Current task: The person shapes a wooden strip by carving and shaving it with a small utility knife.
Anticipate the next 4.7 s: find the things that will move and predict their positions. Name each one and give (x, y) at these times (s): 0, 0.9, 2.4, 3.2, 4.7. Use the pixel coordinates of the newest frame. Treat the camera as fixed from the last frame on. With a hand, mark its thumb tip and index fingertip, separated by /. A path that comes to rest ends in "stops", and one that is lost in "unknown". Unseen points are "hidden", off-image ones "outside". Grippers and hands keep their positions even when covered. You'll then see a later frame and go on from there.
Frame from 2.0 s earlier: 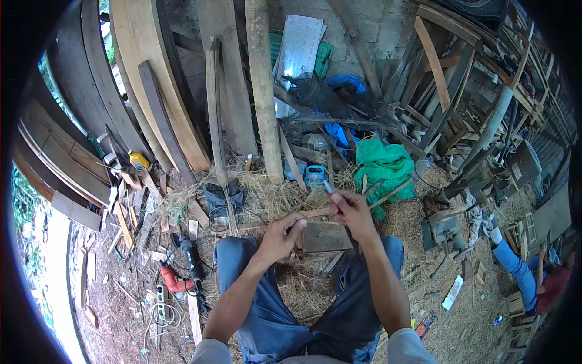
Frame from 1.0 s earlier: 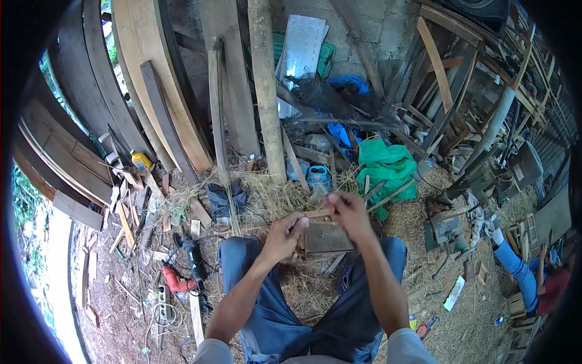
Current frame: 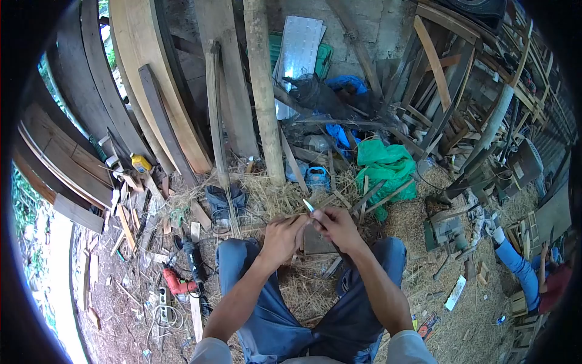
small knife with dark handle: (310, 208) (354, 179) (363, 177) (337, 188) (347, 177)
thin wooden strip: (309, 217) (318, 212) stops
left hand: (304, 226)/(305, 221) (291, 224)/(293, 223) (290, 223)/(292, 222) (306, 223)/(305, 222) (304, 224)/(302, 224)
right hand: (316, 213)/(311, 220) (356, 185)/(349, 188) (366, 180)/(357, 186) (342, 192)/(336, 199) (349, 184)/(343, 190)

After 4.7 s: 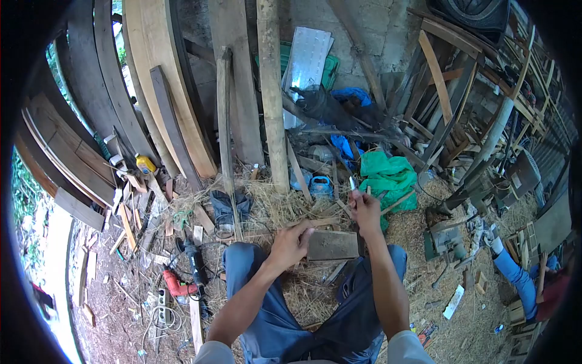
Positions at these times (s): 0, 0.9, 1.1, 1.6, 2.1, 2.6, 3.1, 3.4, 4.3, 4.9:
small knife with dark handle: (353, 186) (335, 200) (350, 195) (331, 204) (326, 206) (342, 192) (332, 201) (359, 189) (342, 211) (322, 224)
thin wooden strip: (327, 217) (324, 220) (330, 219) (323, 222) (321, 221) (329, 216) (323, 220) (328, 212) (311, 209) (297, 215)
left hand: (312, 228)/(310, 228) (315, 229)/(315, 228) (315, 230)/(315, 229) (315, 228)/(315, 227) (316, 229)/(316, 227) (314, 229)/(314, 227) (312, 231)/(313, 229) (309, 225)/(310, 222) (291, 210)/(293, 204) (289, 202)/(287, 196)
right hand: (355, 192)/(349, 198) (340, 206)/(333, 210) (354, 199)/(348, 204) (335, 209)/(331, 217) (329, 213)/(329, 223) (343, 199)/(339, 206) (341, 206)/(336, 213) (359, 194)/(355, 200) (338, 218)/(342, 218) (308, 229)/(308, 232)

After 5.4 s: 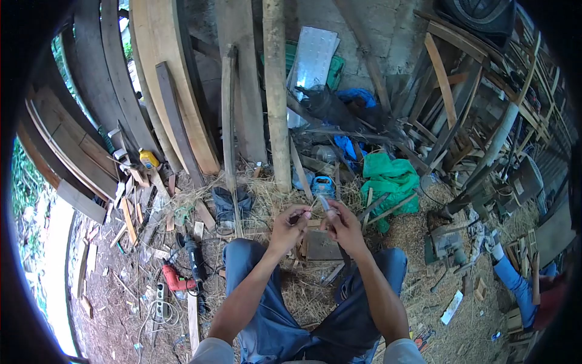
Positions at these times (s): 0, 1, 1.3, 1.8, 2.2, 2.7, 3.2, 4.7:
small knife with dark handle: (326, 207) (327, 210) (333, 207) (332, 204) (339, 200) (380, 181) (350, 192) (328, 208)
thin wooden strip: (314, 212) (326, 221) (328, 222) (325, 224) (327, 223) (334, 218) (333, 215) (328, 217)
left hand: (307, 213)/(309, 209) (319, 226)/(319, 223) (318, 228)/(317, 226) (315, 228)/(313, 227) stops
right hand: (331, 211)/(323, 207) (335, 213)/(331, 220) (339, 209)/(336, 218) (338, 208)/(335, 215) (349, 202)/(345, 206) (382, 189)/(375, 190) (355, 199)/(348, 203) (336, 216)/(336, 215)

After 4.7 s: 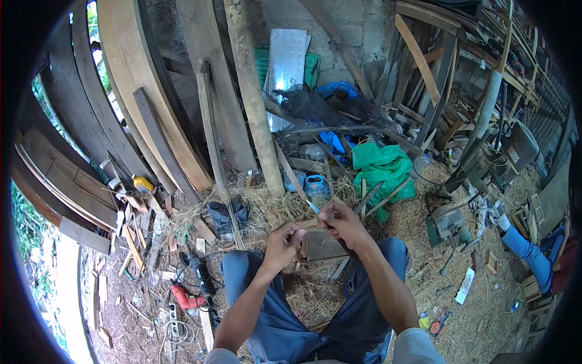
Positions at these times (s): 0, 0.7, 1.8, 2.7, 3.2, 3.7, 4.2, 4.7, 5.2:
small knife with dark handle: (315, 208) (343, 189) (324, 205) (323, 201) (334, 191) (323, 201) (352, 183) (317, 199) (317, 202)
right hand: (324, 215)/(324, 214) (347, 195)/(349, 198) (329, 208)/(328, 210) (329, 207)/(331, 212) (339, 199)/(339, 203) (328, 209)/(328, 215) (358, 190)/(355, 194) (323, 207)/(318, 209) (325, 209)/(324, 214)

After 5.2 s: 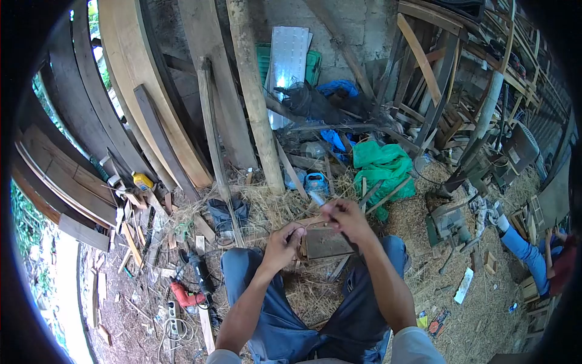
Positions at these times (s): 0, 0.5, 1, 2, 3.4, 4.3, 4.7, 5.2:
small knife with dark handle: (318, 200) (320, 201) (321, 203) (313, 203) (320, 204) (335, 194) (336, 197) (344, 187)
thin wooden strip: (313, 221) (314, 222) (312, 216) (301, 211) (313, 222) (319, 220) (318, 220) (307, 211)
left hand: (302, 230)/(303, 232) (301, 231)/(303, 228) (299, 225)/(298, 223) (298, 227)/(296, 222) (304, 233)/(303, 231) (304, 234)/(303, 231) (299, 233)/(299, 231) (295, 230)/(293, 226)
right hand: (326, 207)/(325, 211) (326, 210)/(325, 216) (327, 210)/(321, 211) (320, 209)/(317, 203) (326, 210)/(327, 213) (341, 202)/(342, 207) (342, 201)/(342, 205) (350, 196)/(349, 197)

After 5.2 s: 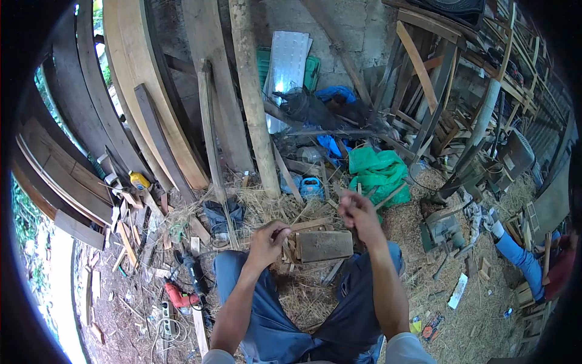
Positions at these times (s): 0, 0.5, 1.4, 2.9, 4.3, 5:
small knife with dark handle: (339, 191) (319, 202) (354, 184) (332, 195) (349, 200) (315, 209)
thin wooden strip: (302, 214) (311, 225) (313, 220) (312, 224) (295, 207) (304, 224)
left hand: (290, 232)/(288, 229) (297, 235)/(295, 234) (292, 233)/(290, 231) (291, 239)/(290, 236) (261, 215)/(262, 214) (300, 230)/(300, 230)
right hand: (345, 200)/(343, 201) (325, 209)/(323, 213) (357, 191)/(353, 192) (340, 205)/(339, 205) (341, 201)/(342, 204) (312, 216)/(311, 218)

